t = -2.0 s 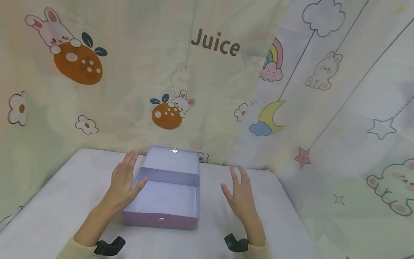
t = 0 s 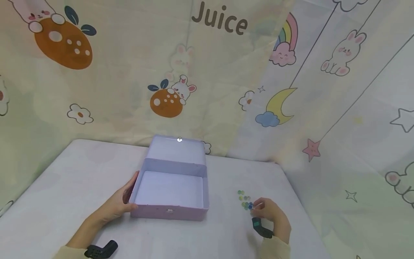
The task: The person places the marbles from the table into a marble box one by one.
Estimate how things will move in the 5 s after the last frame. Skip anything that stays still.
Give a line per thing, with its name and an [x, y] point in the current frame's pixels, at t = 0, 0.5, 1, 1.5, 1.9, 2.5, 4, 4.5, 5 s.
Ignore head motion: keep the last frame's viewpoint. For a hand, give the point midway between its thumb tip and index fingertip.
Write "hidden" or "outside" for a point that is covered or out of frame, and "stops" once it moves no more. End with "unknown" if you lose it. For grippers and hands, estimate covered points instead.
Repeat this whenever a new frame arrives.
small glass marble: [254, 207] [252, 209] [253, 211] [258, 207] [245, 189] [214, 182] [185, 205] hidden hidden
right hand: [255, 212] [253, 216] [254, 217] [259, 211] [246, 192] [214, 183] [186, 206] [183, 201] [211, 184]

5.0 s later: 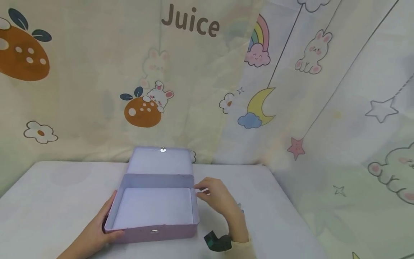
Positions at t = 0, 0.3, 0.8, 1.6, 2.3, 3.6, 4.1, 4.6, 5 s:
small glass marble: hidden hidden [241, 211] [239, 207] [238, 206] [229, 185] [211, 183] [190, 190] [176, 200]
right hand: [196, 193] [230, 188] [243, 202] [240, 207] [240, 206] [230, 186] [212, 184] [191, 190] [177, 201]

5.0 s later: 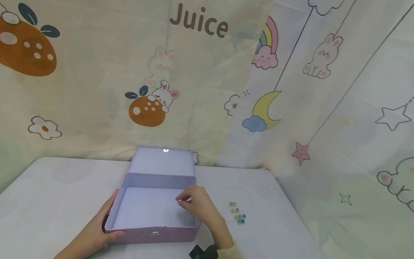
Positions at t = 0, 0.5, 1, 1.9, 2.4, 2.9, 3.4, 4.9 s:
small glass marble: [178, 201] [172, 211] [170, 214] [169, 219] [154, 221] stops
small glass marble: [234, 204] [234, 204] [234, 204] [234, 204] [234, 203] [235, 202] [235, 202] [228, 188]
right hand: [179, 203] [172, 213] [172, 218] [167, 213] [205, 186] [235, 196] [236, 203] [228, 190]

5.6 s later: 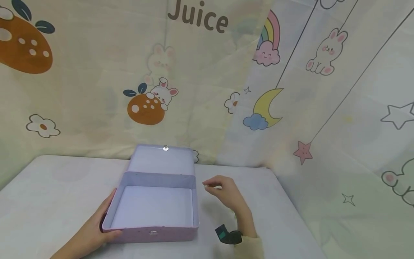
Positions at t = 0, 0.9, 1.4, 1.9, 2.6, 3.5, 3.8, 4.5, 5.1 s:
small glass marble: [205, 186] [174, 200] [163, 211] [167, 220] [164, 223] hidden hidden hidden hidden
right hand: [205, 188] [175, 203] [165, 215] [169, 222] [168, 219] [228, 200] stops

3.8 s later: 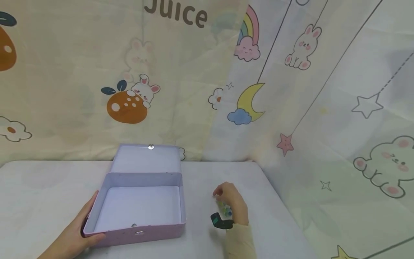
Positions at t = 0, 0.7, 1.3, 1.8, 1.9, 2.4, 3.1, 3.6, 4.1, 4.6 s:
green glass marble: [215, 196] [214, 196] [215, 193] [211, 189] [210, 188] [203, 184] [192, 184] [175, 193] [171, 196] [158, 207]
right hand: [217, 198] [216, 198] [215, 196] [212, 191] [212, 190] [204, 186] [193, 186] [176, 196] [172, 199] [160, 210]

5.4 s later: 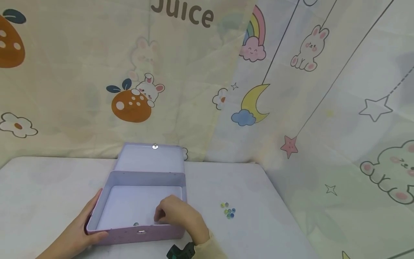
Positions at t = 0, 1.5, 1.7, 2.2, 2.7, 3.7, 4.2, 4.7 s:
green glass marble: [157, 220] hidden hidden hidden hidden [125, 218] stops
right hand: [158, 224] [160, 228] [159, 228] [159, 223] [161, 206] [230, 186] [235, 196] [234, 208]

